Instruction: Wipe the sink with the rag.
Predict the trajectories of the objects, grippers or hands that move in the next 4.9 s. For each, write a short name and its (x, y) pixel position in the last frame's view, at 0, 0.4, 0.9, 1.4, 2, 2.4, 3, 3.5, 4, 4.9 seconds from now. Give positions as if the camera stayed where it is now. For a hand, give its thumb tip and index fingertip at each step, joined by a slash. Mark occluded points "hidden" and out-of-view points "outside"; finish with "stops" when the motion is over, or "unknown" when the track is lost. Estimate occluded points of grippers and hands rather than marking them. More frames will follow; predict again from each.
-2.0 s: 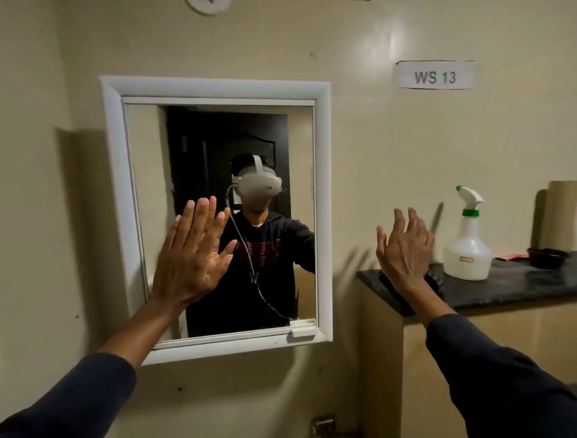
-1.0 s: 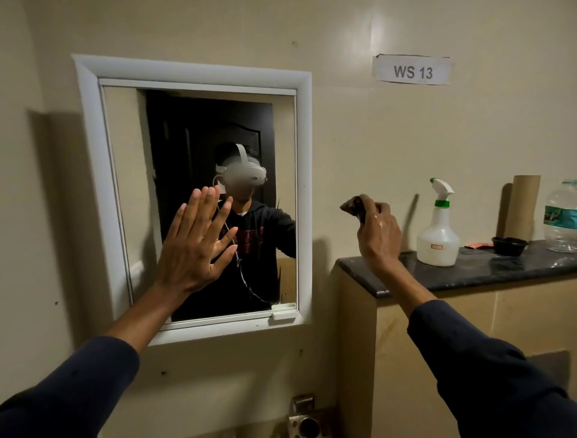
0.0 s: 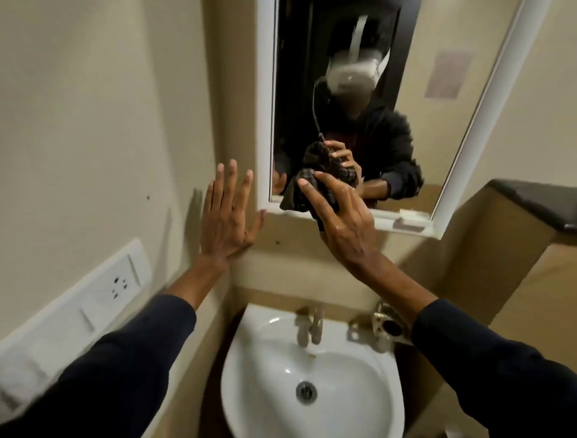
dark checkered rag: (307, 193) (260, 309) (254, 313) (226, 353) (242, 321) (215, 428) outside (388, 413) (385, 369) outside
left hand: (262, 207)/(246, 171) (231, 319)/(217, 298) (222, 399)/(224, 391) (225, 407)/(224, 396) (226, 405)/(223, 393) (193, 387)/(209, 393) (223, 398)/(216, 396) (224, 399)/(217, 397) (224, 400)/(217, 398) (215, 390)/(218, 395)
right hand: (318, 199)/(309, 177) (276, 316)/(265, 296) (267, 318)/(260, 305) (235, 366)/(225, 353) (248, 325)/(240, 316) outside outside (406, 437)/(394, 407) (397, 383)/(392, 365) outside

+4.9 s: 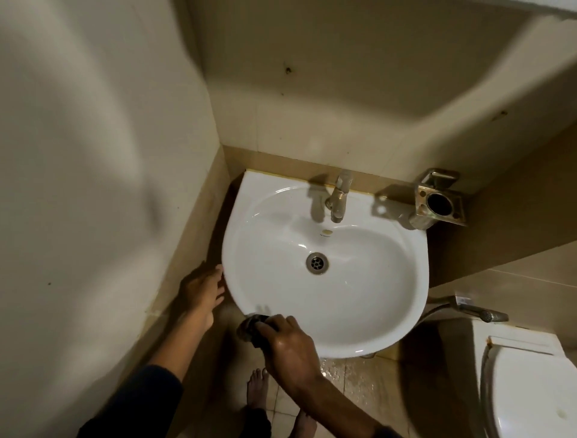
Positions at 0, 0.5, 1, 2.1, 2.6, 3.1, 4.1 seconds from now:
dark checkered rag: (254, 330) (223, 233) (292, 186) (291, 199) (302, 199) (314, 210) (332, 206)
left hand: (215, 267)/(221, 269) (200, 265)/(217, 267) (228, 271)/(222, 264) (229, 268)/(223, 263) (229, 271)/(222, 265) (230, 271)/(222, 266) (256, 214)/(257, 195)
right hand: (264, 354)/(254, 333) (232, 236)/(223, 227) (302, 195)/(297, 184) (296, 205)/(292, 192) (309, 212)/(306, 195) (341, 238)/(318, 210) (349, 224)/(335, 199)

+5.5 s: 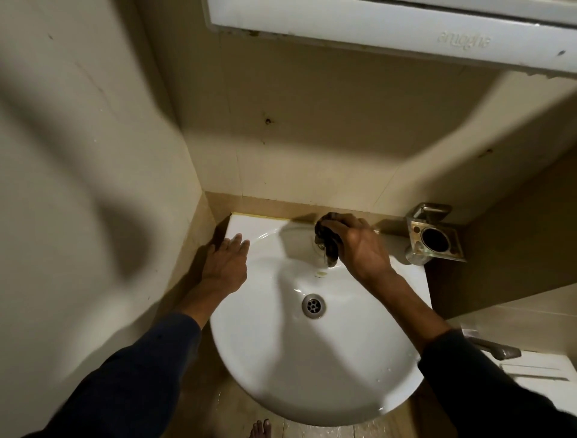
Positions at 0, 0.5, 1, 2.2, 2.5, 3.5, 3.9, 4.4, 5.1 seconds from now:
dark checkered rag: (328, 236) (336, 228) (371, 272) (346, 241) (344, 255) (386, 252) (417, 273) (407, 372) (236, 364)
left hand: (241, 261)/(246, 237) (240, 263)/(246, 237) (331, 220)/(324, 210) (344, 226)/(334, 207) (345, 226)/(334, 206) (344, 225)/(333, 207) (344, 224)/(334, 207) (345, 225)/(333, 208) (325, 242)/(330, 227)
right hand: (339, 248)/(326, 225) (346, 232)/(339, 212) (378, 267)/(374, 252) (343, 265)/(338, 238) (351, 284)/(336, 259) (394, 276)/(389, 246) (422, 288)/(419, 260) (414, 412)/(415, 367) (234, 403)/(232, 370)

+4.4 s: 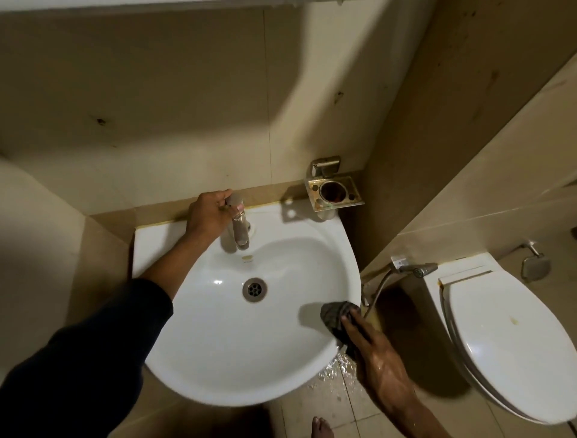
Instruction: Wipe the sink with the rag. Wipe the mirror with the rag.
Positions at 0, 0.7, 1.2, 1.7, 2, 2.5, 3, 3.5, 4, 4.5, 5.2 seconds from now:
dark checkered rag: (340, 321) (171, 380) (153, 326) (128, 173) hidden hidden hidden hidden hidden hidden hidden
left hand: (243, 206)/(230, 192) (223, 229)/(227, 213) (150, 242)/(140, 207) (81, 215)/(22, 143) unknown
right hand: (354, 354)/(344, 314) (177, 419)/(169, 387) (135, 308)/(135, 312) (180, 223)/(113, 171) unknown

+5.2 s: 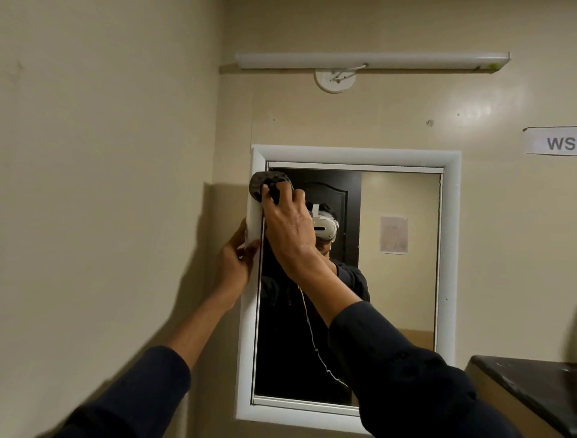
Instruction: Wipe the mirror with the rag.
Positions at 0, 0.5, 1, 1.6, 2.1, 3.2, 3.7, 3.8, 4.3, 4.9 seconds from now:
dark checkered rag: (270, 188) (427, 206) (300, 200) (375, 218) (396, 237) (428, 271) (264, 283) (259, 285) (393, 294) (317, 321)
right hand: (277, 216)/(272, 185) (424, 230)/(428, 203) (292, 237)/(297, 201) (368, 249)/(375, 218) (371, 260)/(387, 235) (422, 287)/(431, 270) (265, 315)/(262, 285) (251, 325)/(252, 291) (384, 331)/(398, 299) (311, 356)/(306, 328)

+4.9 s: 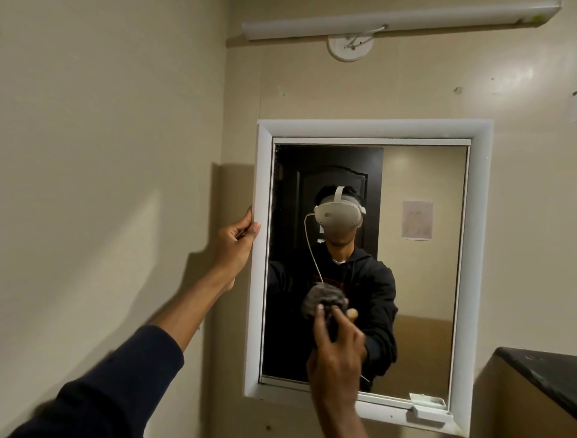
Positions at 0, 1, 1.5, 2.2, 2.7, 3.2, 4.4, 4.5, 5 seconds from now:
dark checkered rag: (325, 304) (403, 345) (267, 365) (371, 375) (298, 380) (283, 220) (302, 271) (309, 203) (311, 249)
left hand: (258, 226)/(251, 211) (259, 226)/(251, 211) (258, 226)/(250, 210) (252, 238)/(247, 225) (254, 291)/(248, 274) (252, 297)/(250, 278) (256, 296)/(247, 280) stops
right hand: (319, 340)/(314, 312) (378, 381)/(386, 350) (271, 391)/(257, 378) (361, 403)/(351, 371) (292, 372)/(278, 370) (298, 232)/(283, 214) (313, 277)/(299, 263) (325, 223)/(310, 206) (333, 274)/(317, 261)

